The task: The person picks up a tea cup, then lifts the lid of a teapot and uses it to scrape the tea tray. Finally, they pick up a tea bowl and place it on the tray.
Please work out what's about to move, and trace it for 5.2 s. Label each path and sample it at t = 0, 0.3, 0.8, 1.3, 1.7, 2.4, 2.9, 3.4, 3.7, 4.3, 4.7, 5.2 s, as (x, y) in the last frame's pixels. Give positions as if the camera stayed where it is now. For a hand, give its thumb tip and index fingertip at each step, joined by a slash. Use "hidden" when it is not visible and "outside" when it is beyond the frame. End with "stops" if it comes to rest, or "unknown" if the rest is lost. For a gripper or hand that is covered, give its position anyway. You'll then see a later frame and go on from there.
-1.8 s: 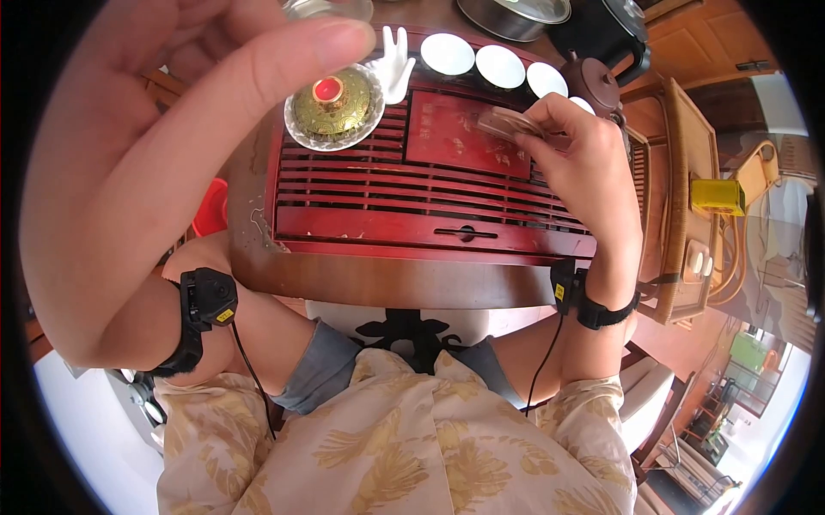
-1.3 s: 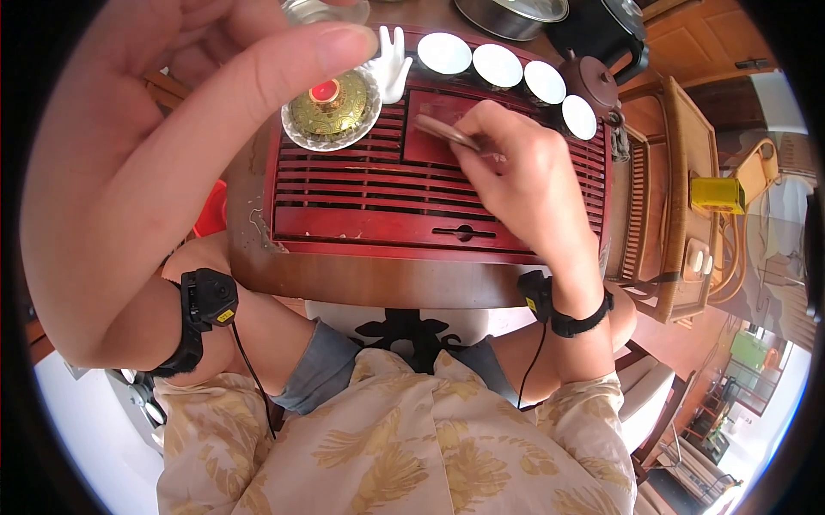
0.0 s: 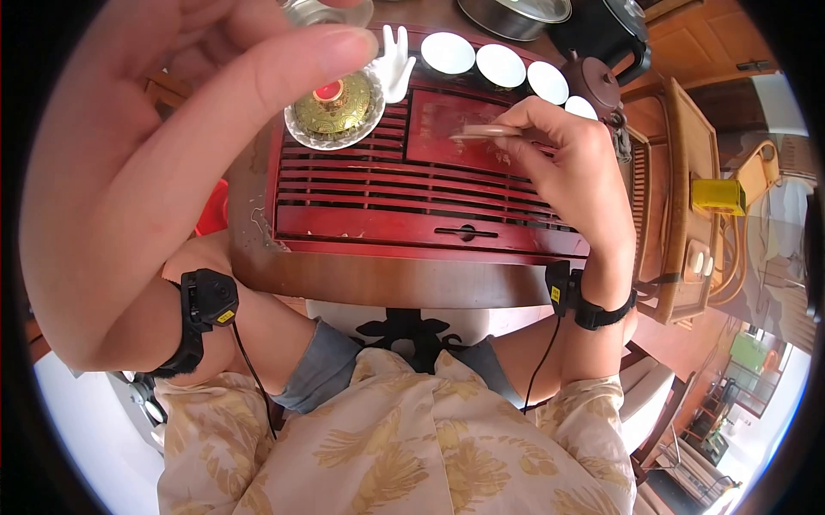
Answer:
brown teapot-shaped tea tray scraper: (487, 133) (482, 135) (504, 137) (494, 140) (489, 121) (489, 130) (491, 134) (506, 146) (498, 123) (481, 117) (486, 122) (487, 145)
left hand: (283, 56)/(317, 9) (298, 58)/(329, 12) (474, 150)/(482, 120) (480, 144)/(477, 128) (475, 128)/(470, 116) (478, 140)/(470, 128) (481, 146)/(472, 133) (484, 150)/(489, 135) (491, 132)/(482, 120) (479, 129)/(457, 124) (479, 127)/(468, 119) (469, 135)/(477, 126)
right hand: (510, 147)/(507, 129) (506, 144)/(502, 126) (536, 144)/(528, 128) (641, 148)/(644, 116) (677, 168)/(682, 137) (688, 173)/(692, 146) (708, 189)/(709, 160) (709, 187)/(706, 160) (712, 189)/(707, 162) (709, 186)/(701, 160) (708, 186)/(697, 159) (705, 184)/(693, 152)

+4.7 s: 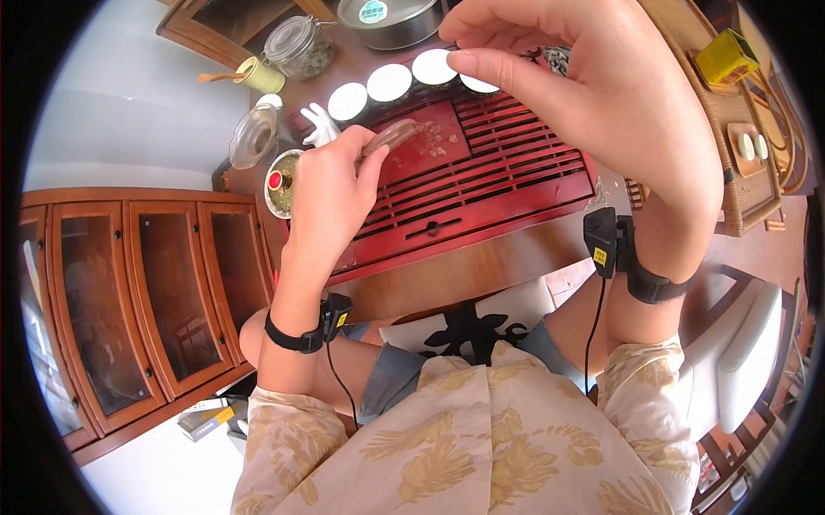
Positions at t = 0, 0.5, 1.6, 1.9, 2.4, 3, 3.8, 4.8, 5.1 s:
brown teapot-shaped tea tray scraper: (388, 138) (401, 154) (378, 144) (379, 137) (386, 133) (386, 124) (353, 157) (361, 193) (356, 211)
left hand: (382, 146)/(374, 144) (382, 155)/(382, 145) (376, 155)/(365, 157) (375, 149)/(366, 155) (374, 143)/(366, 138) (248, 120)/(246, 106) (224, 131)/(229, 127) (201, 140)/(208, 144) (200, 146)/(207, 147)
right hand: (470, 55)/(464, 39) (457, 61)/(449, 41) (455, 70)/(447, 49) (453, 71)/(445, 50) (436, 100)/(418, 65) (398, 127)/(394, 118) (377, 158)/(360, 152) (385, 186)/(365, 178) (381, 202)/(360, 196)

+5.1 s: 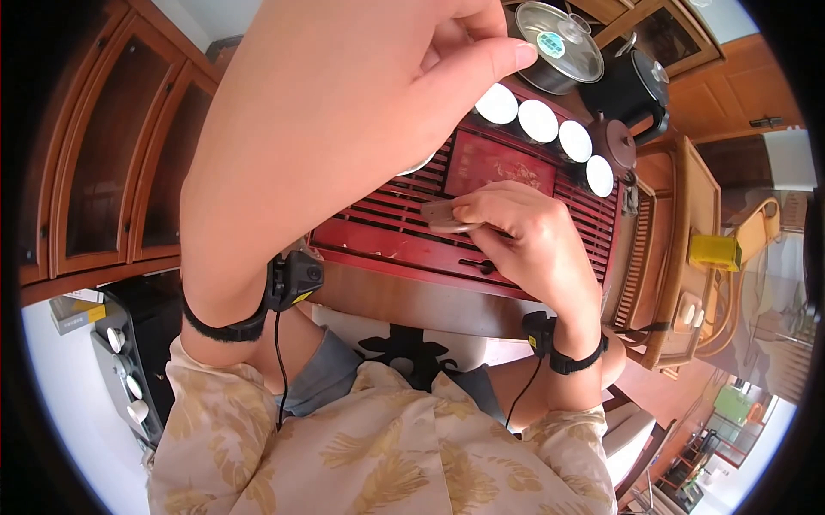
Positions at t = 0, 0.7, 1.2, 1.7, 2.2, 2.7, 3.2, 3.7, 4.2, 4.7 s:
brown teapot-shaped tea tray scraper: (450, 215) (421, 232) (431, 229) (450, 216) (454, 221) (542, 197) (563, 186) (565, 186) (547, 195) (470, 193)
left hand: (533, 54)/(495, 48) (539, 64)/(494, 56) (536, 66)/(494, 55) (541, 71)/(506, 60) (537, 75)/(497, 66) (522, 141)/(521, 124) (547, 159)/(579, 105) (557, 161)/(561, 131) (553, 161)/(552, 143) (536, 78)/(518, 68)
right hand: (480, 223)/(471, 206) (455, 245)/(446, 230) (463, 236)/(456, 223) (454, 223)/(448, 172) (453, 218)/(462, 193) (550, 199)/(565, 138) (572, 208)/(590, 133) (594, 195)/(606, 134) (562, 195)/(562, 161) (479, 199)/(485, 164)

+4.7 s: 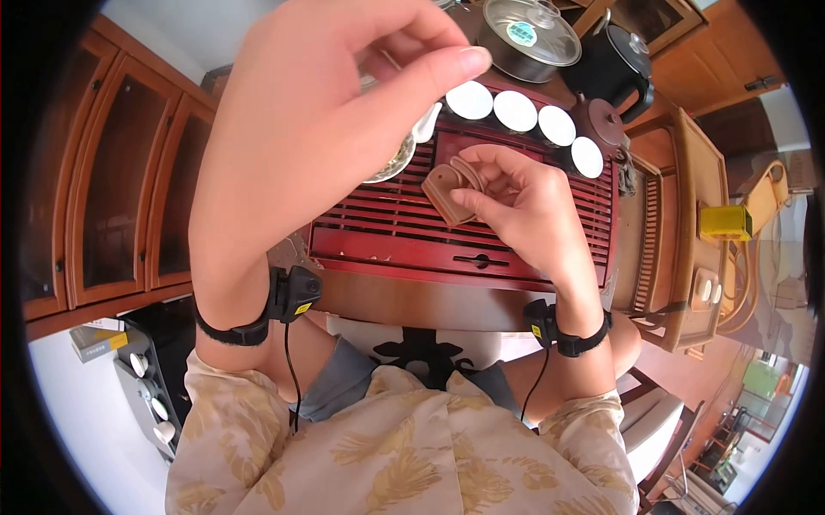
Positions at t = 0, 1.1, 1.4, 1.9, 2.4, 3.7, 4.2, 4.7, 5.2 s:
brown teapot-shaped tea tray scraper: (454, 191) (488, 182) (491, 168) (492, 170) (508, 165) (495, 166) (483, 187) (511, 162) (486, 156)
left hand: (468, 67)/(456, 62) (486, 57)/(463, 55) (487, 56)/(461, 60) (485, 58)/(458, 62) (487, 60)/(469, 57) (493, 64)/(465, 60) (489, 63)/(460, 60) (493, 65)/(468, 60) (468, 66)/(450, 63)
right hand: (463, 195)/(466, 160) (521, 189)/(493, 177) (517, 173)/(501, 159) (498, 173)/(498, 143) (512, 169)/(514, 156) (512, 176)/(501, 155) (510, 197)/(492, 173) (525, 179)/(505, 156) (502, 171)/(491, 144)

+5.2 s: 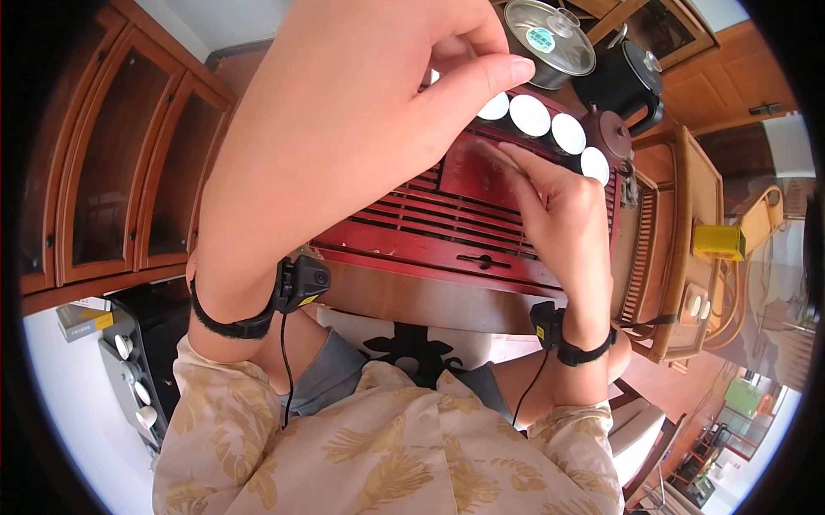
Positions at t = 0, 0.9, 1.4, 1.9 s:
brown teapot-shaped tea tray scraper: (500, 157) (536, 180) (551, 179) (535, 183)
left hand: (511, 67)/(489, 61) (511, 116)/(501, 97) (529, 180)/(535, 153) (523, 189)/(523, 173)
right hand: (515, 173)/(506, 146) (549, 192)/(543, 169) (559, 196)/(557, 171) (576, 194)/(576, 179)

